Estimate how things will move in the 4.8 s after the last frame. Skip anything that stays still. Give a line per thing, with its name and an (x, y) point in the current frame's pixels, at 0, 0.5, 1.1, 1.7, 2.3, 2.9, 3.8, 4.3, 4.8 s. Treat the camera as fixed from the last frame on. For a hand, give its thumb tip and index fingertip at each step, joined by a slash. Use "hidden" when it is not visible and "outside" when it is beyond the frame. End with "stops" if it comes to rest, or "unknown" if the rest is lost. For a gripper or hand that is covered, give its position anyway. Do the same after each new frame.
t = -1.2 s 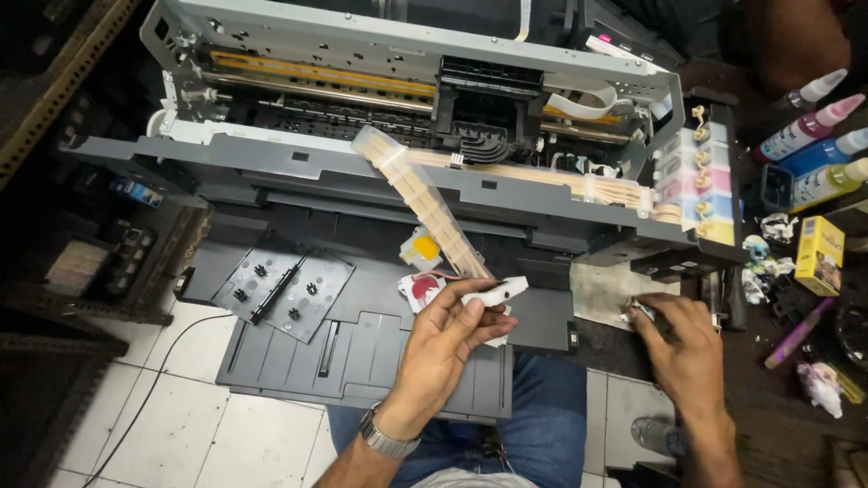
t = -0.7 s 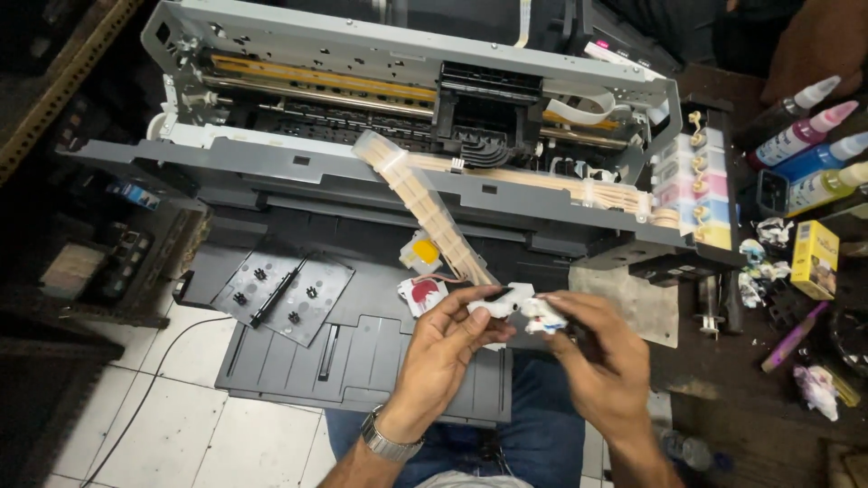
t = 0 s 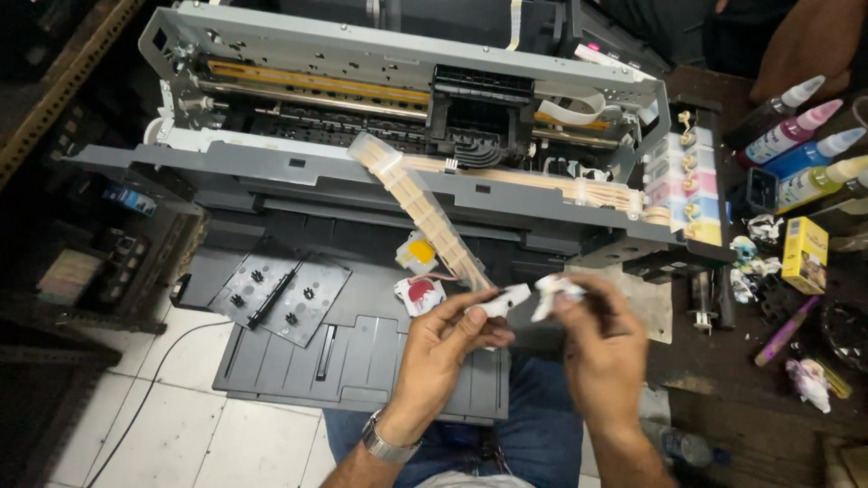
white ink damper with black ink: (500, 301) (498, 306) (499, 308) (502, 303) (508, 309) (490, 302) (472, 330) (488, 340) (488, 340)
crumpled ink-stained tissue: (555, 291) (524, 319) (522, 320) (560, 300) (538, 303) (519, 306) (629, 298) stops
left hand: (484, 314)/(497, 293) (485, 320)/(497, 292) (493, 324)/(500, 294) (489, 317)/(499, 290) (498, 324)/(506, 296) (491, 320)/(493, 292) (462, 352)/(461, 319) (419, 408)/(432, 395) unknown
right hand: (557, 300)/(560, 281) (521, 326)/(526, 306) (531, 324)/(529, 310) (564, 313)/(558, 291) (528, 329)/(534, 311) (533, 319)/(540, 300) (705, 429)/(717, 422) (696, 425)/(696, 435) (619, 386)/(626, 408)

